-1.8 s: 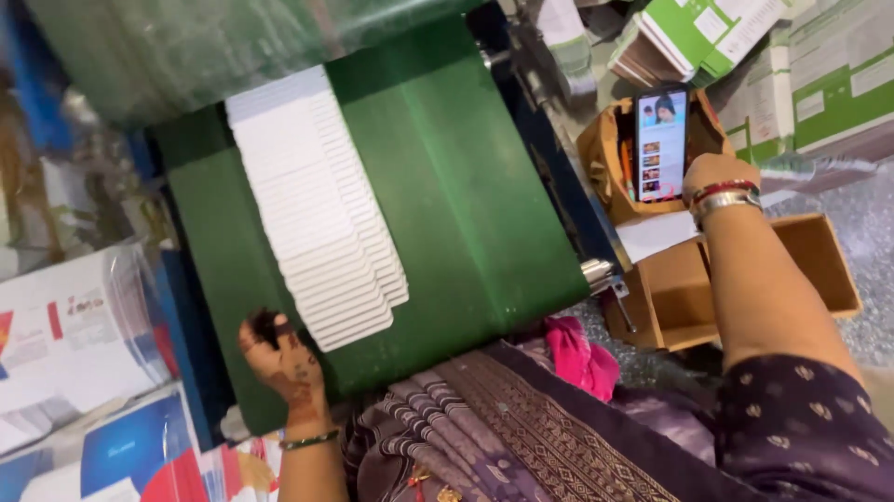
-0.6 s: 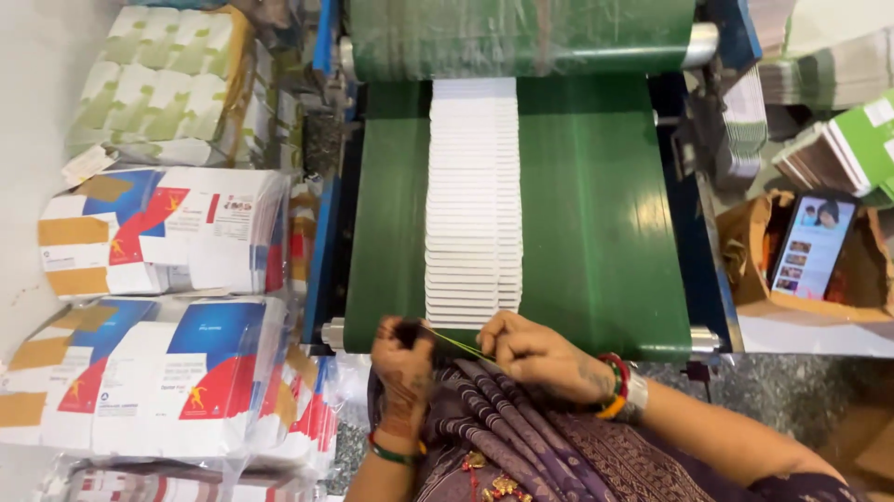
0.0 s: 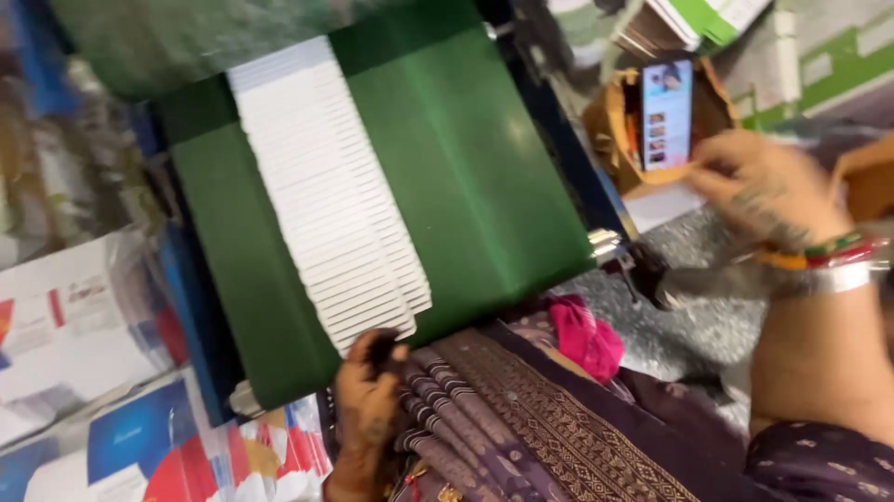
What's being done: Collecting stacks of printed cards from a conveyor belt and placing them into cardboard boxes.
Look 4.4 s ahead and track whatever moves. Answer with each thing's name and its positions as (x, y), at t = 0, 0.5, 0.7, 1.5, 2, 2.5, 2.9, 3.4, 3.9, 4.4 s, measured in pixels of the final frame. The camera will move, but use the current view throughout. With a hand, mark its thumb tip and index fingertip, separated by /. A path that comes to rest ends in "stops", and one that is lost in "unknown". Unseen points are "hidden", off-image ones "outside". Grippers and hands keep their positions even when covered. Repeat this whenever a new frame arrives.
stack of green and white printed cards: (330, 202) (330, 202) (330, 202) (330, 202) (330, 202) (330, 202) (366, 241) (353, 203) (346, 203) (345, 199)
yellow rubber band: hidden hidden hidden (577, 280) (429, 360) hidden hidden hidden hidden hidden
left hand: (402, 352)/(394, 332) (392, 357)/(385, 340) (394, 360)/(385, 342) (428, 362)/(414, 332) (339, 343)/(333, 338) (356, 355)/(329, 340) (328, 251)/(326, 232) (325, 211)/(312, 196) (319, 212)/(312, 198) (317, 207)/(306, 197)
right hand: (687, 186)/(690, 185) (704, 186)/(710, 151) (574, 83)/(571, 83) (479, 211)/(472, 214) (477, 374)/(485, 383) (445, 298)/(455, 267) (405, 227)/(394, 229) (397, 183)/(406, 162) (390, 188)/(400, 164) (387, 186)/(395, 163)

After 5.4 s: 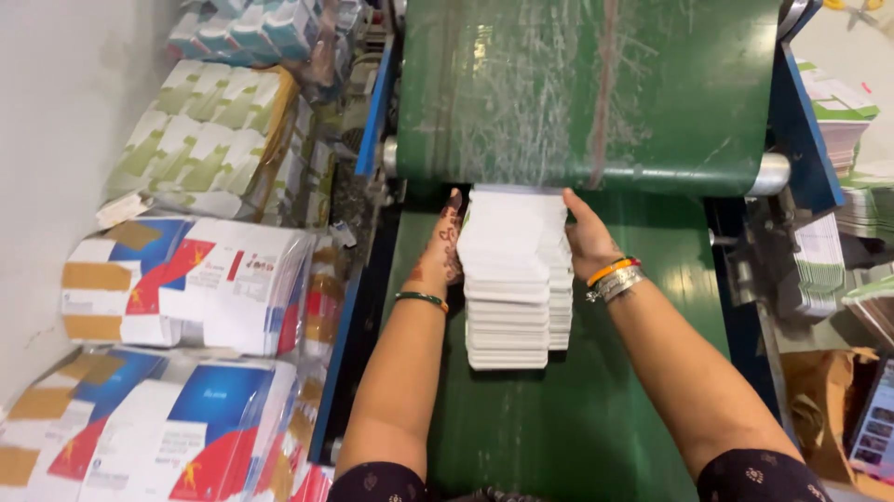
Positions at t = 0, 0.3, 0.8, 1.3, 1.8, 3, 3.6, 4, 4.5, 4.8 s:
stack of green and white printed cards: (514, 276) (508, 276) (547, 337) (539, 398) (578, 336) (516, 286) (521, 298) stops
left hand: (459, 196)/(478, 205) (487, 195)/(479, 205) (516, 320)/(487, 293) (513, 399)/(489, 332) (535, 405)/(495, 307) (520, 316)/(534, 232) (503, 307)/(503, 298) (428, 278)/(440, 228) (447, 296)/(450, 258) (427, 289)/(431, 259)
right hand: (570, 193)/(533, 212) (543, 195)/(527, 209) (594, 299)/(568, 289) (584, 401)/(558, 377) (602, 366)/(581, 341) (592, 301)/(596, 251) (543, 324)/(534, 249) (545, 331)/(536, 255) (552, 340)/(537, 258) (557, 343)/(535, 257)

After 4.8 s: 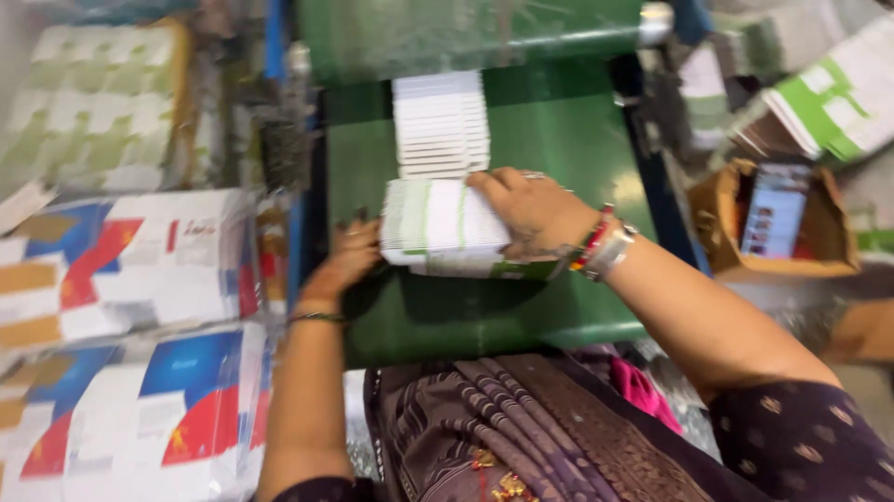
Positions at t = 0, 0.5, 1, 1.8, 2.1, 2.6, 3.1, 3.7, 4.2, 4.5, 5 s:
stack of green and white printed cards: (468, 226) (479, 222) (486, 223) (480, 225) (461, 232) (702, 189) outside hidden hidden hidden hidden
left hand: (381, 240)/(379, 210) (458, 257)/(445, 177) (457, 249)/(449, 177) (367, 224)/(368, 195) (357, 260)/(369, 230) (483, 243)/(480, 213) (495, 291)/(494, 275) (498, 299)/(500, 284) (501, 307)/(505, 293) (500, 310)/(506, 296) (502, 314)/(499, 293)
right hand: (508, 254)/(469, 172) (524, 262)/(489, 162) (558, 253)/(539, 159) (602, 237)/(617, 130) (527, 258)/(531, 169) (722, 264)/(707, 236) (735, 54)/(802, 26) (871, 221)/(878, 209) (799, 227)/(798, 230) (797, 222)/(795, 227) (777, 213)/(781, 210)

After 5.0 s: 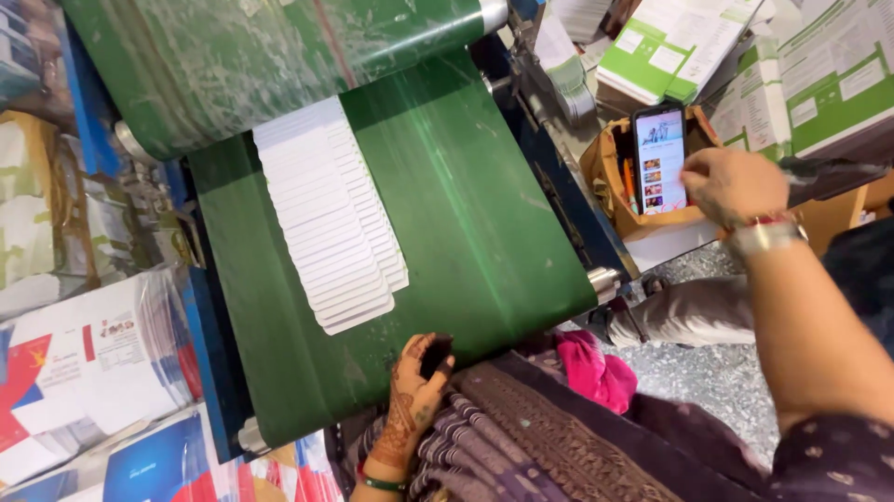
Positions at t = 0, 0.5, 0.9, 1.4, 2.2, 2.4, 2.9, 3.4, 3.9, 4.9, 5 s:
stack of green and white printed cards: (330, 213) (330, 213) (330, 213) (330, 213) (330, 213) (330, 213) (330, 213) (330, 213) (330, 213) (333, 261) (340, 254)
red rubber band: hidden (450, 332) (400, 363) hidden hidden hidden hidden hidden hidden hidden hidden
left hand: (450, 357)/(442, 335) (444, 336)/(428, 322) (364, 364)/(354, 361) (464, 330)/(440, 312) (528, 372)/(529, 345) (546, 395)/(551, 369) (529, 347)/(531, 325) (499, 346)/(501, 310) (499, 383)/(492, 346) (311, 271)/(314, 257) (323, 268)/(311, 260)
right hand: (674, 187)/(677, 183) (461, 326)/(455, 326) (472, 362)/(467, 373) (489, 273)/(412, 329) (519, 252)/(419, 295) (523, 253)/(429, 288) (524, 255)/(422, 298) (519, 252)/(426, 282) (503, 263)/(425, 287) (389, 242)/(387, 241) (390, 234)/(405, 215)

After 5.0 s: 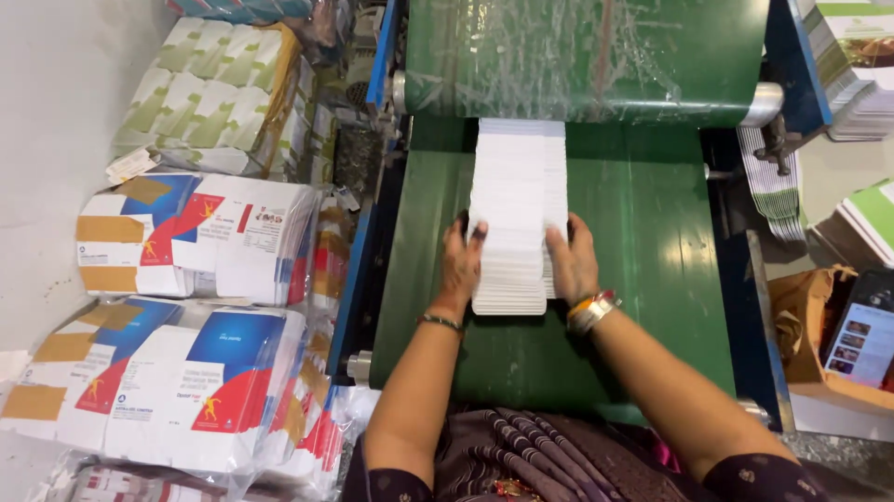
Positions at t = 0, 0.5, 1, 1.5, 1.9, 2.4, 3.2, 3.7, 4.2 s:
stack of green and white printed cards: (518, 219) (515, 217) (514, 217) (511, 220) (529, 219) (506, 226) (557, 321) (589, 277) (550, 210)
left hand: (480, 226)/(465, 215) (487, 235)/(469, 218) (485, 236)/(467, 219) (470, 225)/(468, 218) (478, 156)/(491, 157) (472, 160)/(470, 161) (504, 323)/(489, 275) (533, 335)/(493, 253) (535, 248)/(550, 172)
right hand: (554, 225)/(568, 215) (550, 239)/(565, 222) (549, 241)/(562, 223) (559, 233)/(546, 228) (577, 146)/(550, 158) (550, 156)/(550, 172) (597, 316)/(563, 294) (564, 343)/(560, 320) (718, 272)/(746, 234)

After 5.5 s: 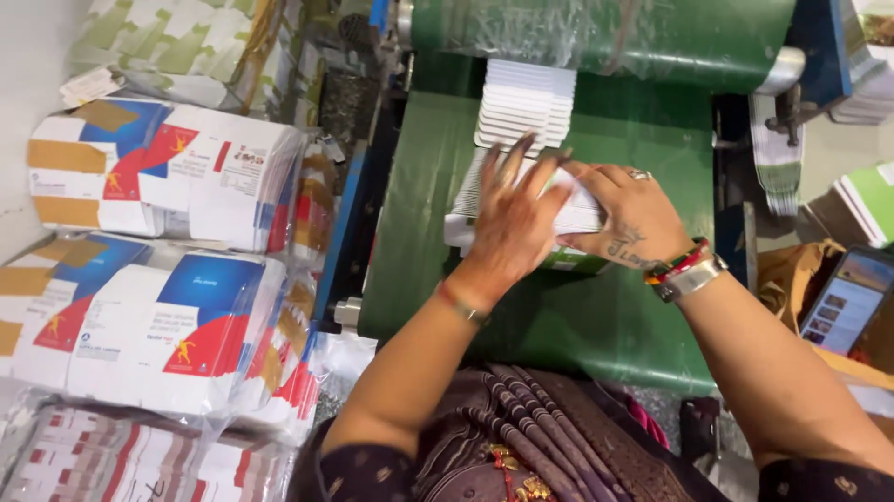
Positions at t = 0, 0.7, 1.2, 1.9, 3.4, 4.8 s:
stack of green and white printed cards: (531, 212) (535, 229) (543, 231) (573, 230) (608, 270) outside
left hand: (551, 206)/(559, 173) (460, 218)/(471, 169) (452, 234)/(454, 194) (539, 256)/(552, 179) (496, 213)/(525, 156) (595, 312)/(602, 281)
right hand: (568, 245)/(576, 176) (570, 264)/(574, 179) (569, 272)/(573, 185) (636, 267)/(635, 181) (659, 341)/(654, 282) (872, 322)/(860, 317)

